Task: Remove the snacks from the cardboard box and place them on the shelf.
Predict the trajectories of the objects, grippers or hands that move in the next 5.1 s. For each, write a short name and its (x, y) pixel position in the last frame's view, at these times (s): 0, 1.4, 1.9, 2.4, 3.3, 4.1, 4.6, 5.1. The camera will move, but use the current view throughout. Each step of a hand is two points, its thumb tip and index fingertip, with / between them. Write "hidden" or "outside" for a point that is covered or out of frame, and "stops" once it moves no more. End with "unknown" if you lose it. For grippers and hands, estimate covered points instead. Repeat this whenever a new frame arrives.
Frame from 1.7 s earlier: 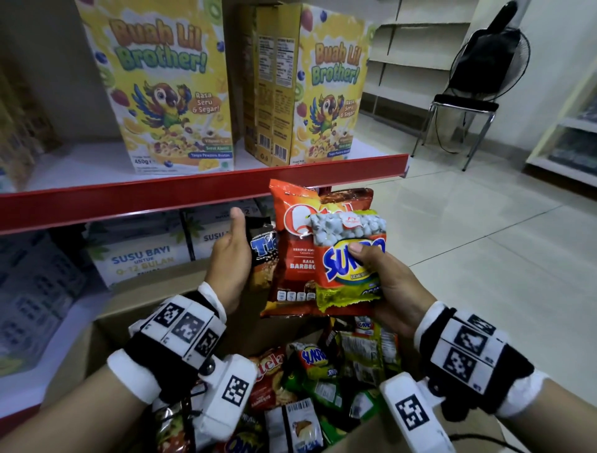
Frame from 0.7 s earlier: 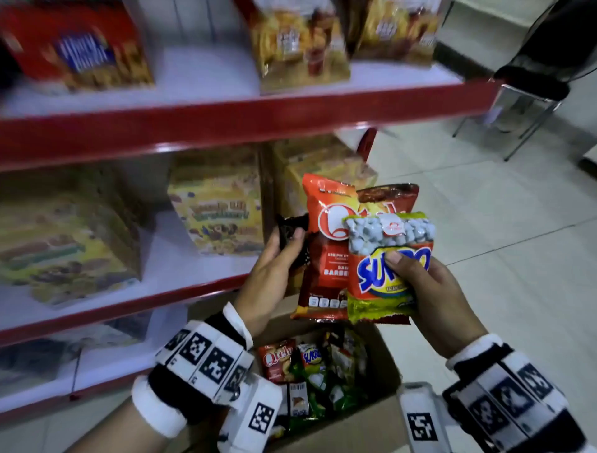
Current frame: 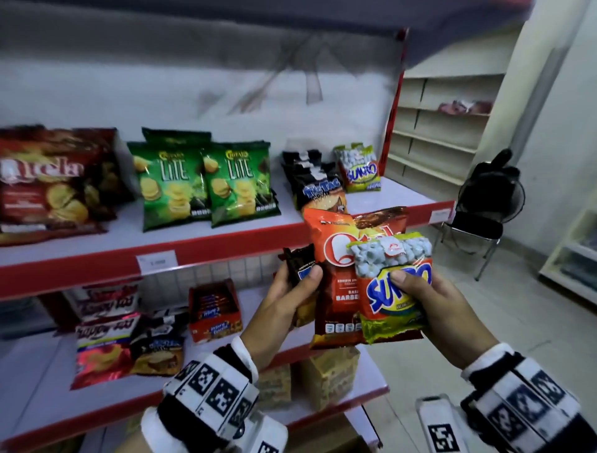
yellow Sukro peanut packet: (394, 287) (374, 177) stops
red Qtela chips bag: (343, 271) (320, 149) (348, 136) (408, 119) (225, 111) outside outside outside
black TicTac snack packet: (300, 280) (249, 170) (283, 154) (325, 194) (326, 188) stops
left hand: (321, 274)/(321, 251) (312, 165)/(274, 149) (334, 142)/(298, 135) (326, 179)/(313, 167) (156, 186)/(144, 174) outside outside (10, 219)/outside
right hand: (389, 281)/(378, 267) (389, 157)/(393, 154) (349, 130)/(344, 101) (415, 109)/(418, 90) (227, 92)/(245, 77) outside (0, 190)/(34, 157) (81, 194)/(84, 193)

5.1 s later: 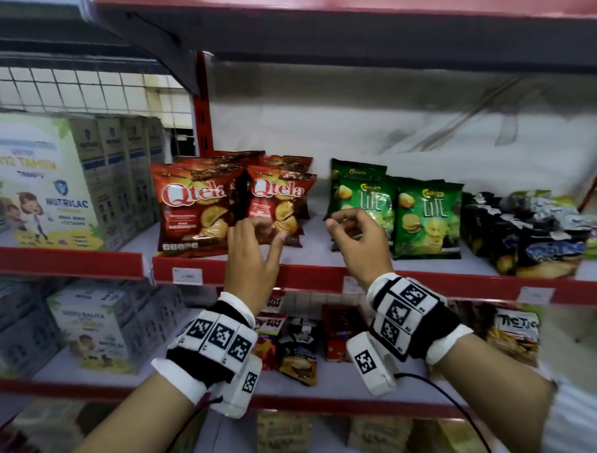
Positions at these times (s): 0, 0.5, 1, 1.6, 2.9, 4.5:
left hand: (284, 235)/(273, 229) (455, 403)/(445, 387) outside outside outside outside
right hand: (331, 223)/(334, 223) (476, 396)/(475, 392) outside outside outside outside

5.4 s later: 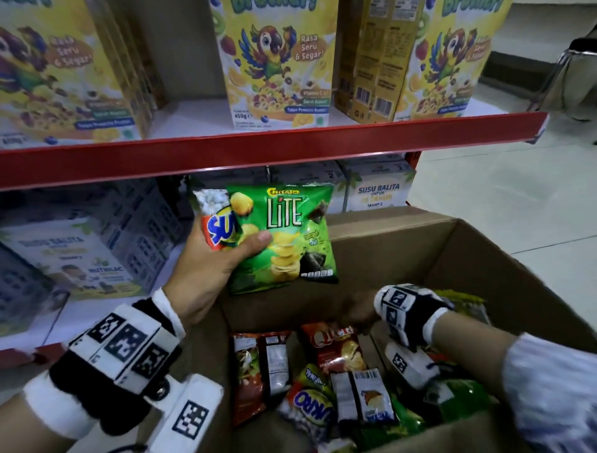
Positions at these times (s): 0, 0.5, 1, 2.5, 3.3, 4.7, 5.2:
yellow Sukro peanut packet: (218, 224) (204, 238) (190, 222) (274, 192) hidden hidden hidden
green Chitato Lite chips bag: (280, 235) (262, 246) (253, 229) (315, 192) hidden hidden hidden
red Qtela chips bag: (334, 346) (320, 343) (348, 305) (403, 205) hidden hidden hidden
left hand: (264, 239)/(243, 215) (242, 253)/(225, 232) (229, 224)/(210, 203) (331, 207)/(303, 170) unknown
right hand: (341, 325)/(345, 323) (318, 346)/(333, 334) (356, 294)/(340, 271) (413, 194)/(392, 184) unknown

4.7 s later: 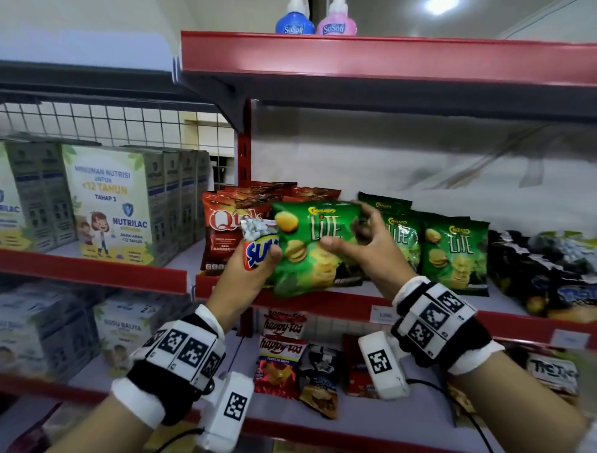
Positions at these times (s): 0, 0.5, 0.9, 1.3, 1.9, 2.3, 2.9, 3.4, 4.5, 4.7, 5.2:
yellow Sukro peanut packet: (261, 248) (307, 259) (292, 262) (288, 276) (373, 268) (566, 237) outside outside hidden hidden hidden
green Chitato Lite chips bag: (319, 248) (391, 254) (393, 253) (393, 253) (393, 253) (393, 253) (393, 253) (393, 253) hidden hidden hidden
left hand: (280, 251)/(278, 235) (310, 250)/(305, 240) (298, 268)/(278, 249) (265, 256)/(269, 254) (359, 252)/(354, 234) (461, 257)/(464, 244) (491, 270)/(478, 264) (501, 274)/(495, 275) outside outside outside
right hand: (324, 241)/(348, 200) (387, 256)/(435, 224) (317, 241)/(342, 200) (292, 256)/(295, 242) (384, 261)/(387, 241) (576, 229)/(576, 224) outside outside outside outside outside

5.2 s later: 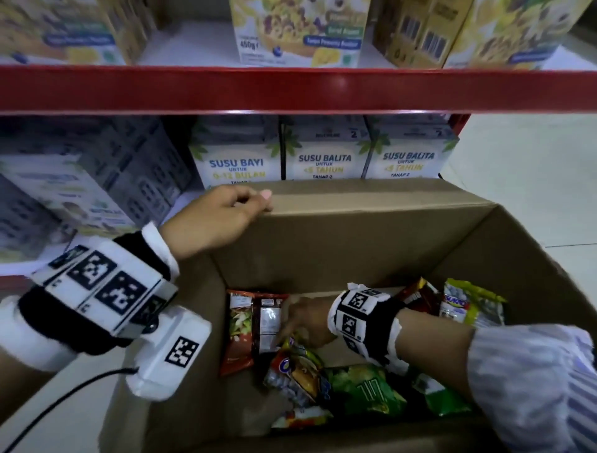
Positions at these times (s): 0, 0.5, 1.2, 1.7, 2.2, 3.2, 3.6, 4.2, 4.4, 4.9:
black TicTac snack packet: (303, 376) (309, 303) (234, 222) (196, 236) (197, 226) (256, 191) (257, 176) (209, 210) (130, 183) (134, 206)
red Qtela chips bag: (253, 331) (253, 331) (253, 331) (255, 329) (293, 329) (321, 228) (341, 208) (291, 236) (233, 204) (223, 225)
left hand: (270, 193)/(276, 209) (283, 188)/(282, 203) (224, 203)/(235, 196) (181, 220)/(193, 208) (188, 206)/(193, 198) (292, 209)/(292, 188) (293, 201)/(275, 149) (268, 228)/(265, 176) (196, 190)/(210, 155) (188, 213)/(201, 185)
right hand: (305, 330)/(278, 335) (313, 283)/(316, 281) (285, 281)/(284, 277) (256, 326)/(261, 314) (276, 312)/(277, 276) (376, 275)/(344, 203) (378, 198)/(409, 135) (338, 245)/(330, 199) (311, 329)/(304, 306) (291, 365)/(262, 354)

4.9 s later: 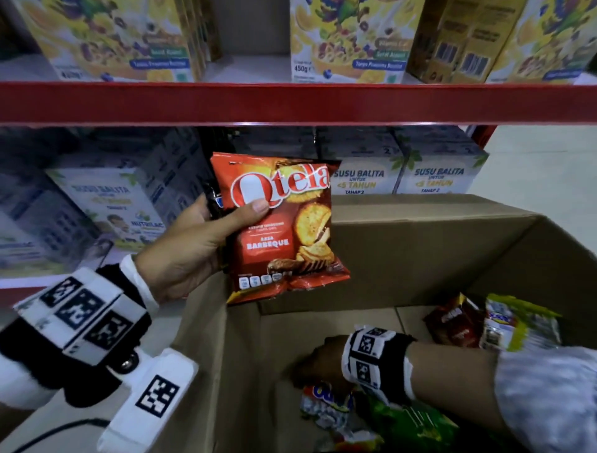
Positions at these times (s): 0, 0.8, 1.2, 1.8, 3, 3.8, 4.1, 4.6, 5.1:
black TicTac snack packet: (215, 198) (221, 172) (283, 166) outside outside outside outside hidden hidden
red Qtela chips bag: (278, 227) (296, 203) (381, 197) outside outside outside hidden hidden hidden
yellow Sukro peanut packet: (326, 402) (425, 249) (515, 138) outside outside outside hidden hidden hidden
left hand: (257, 209)/(262, 188) (279, 178)/(258, 155) (351, 167)/(309, 139) outside outside outside outside unknown
right hand: (330, 385)/(297, 373) (437, 215)/(421, 201) (529, 100)/(524, 63) outside (545, 8)/(507, 9) outside outside unknown

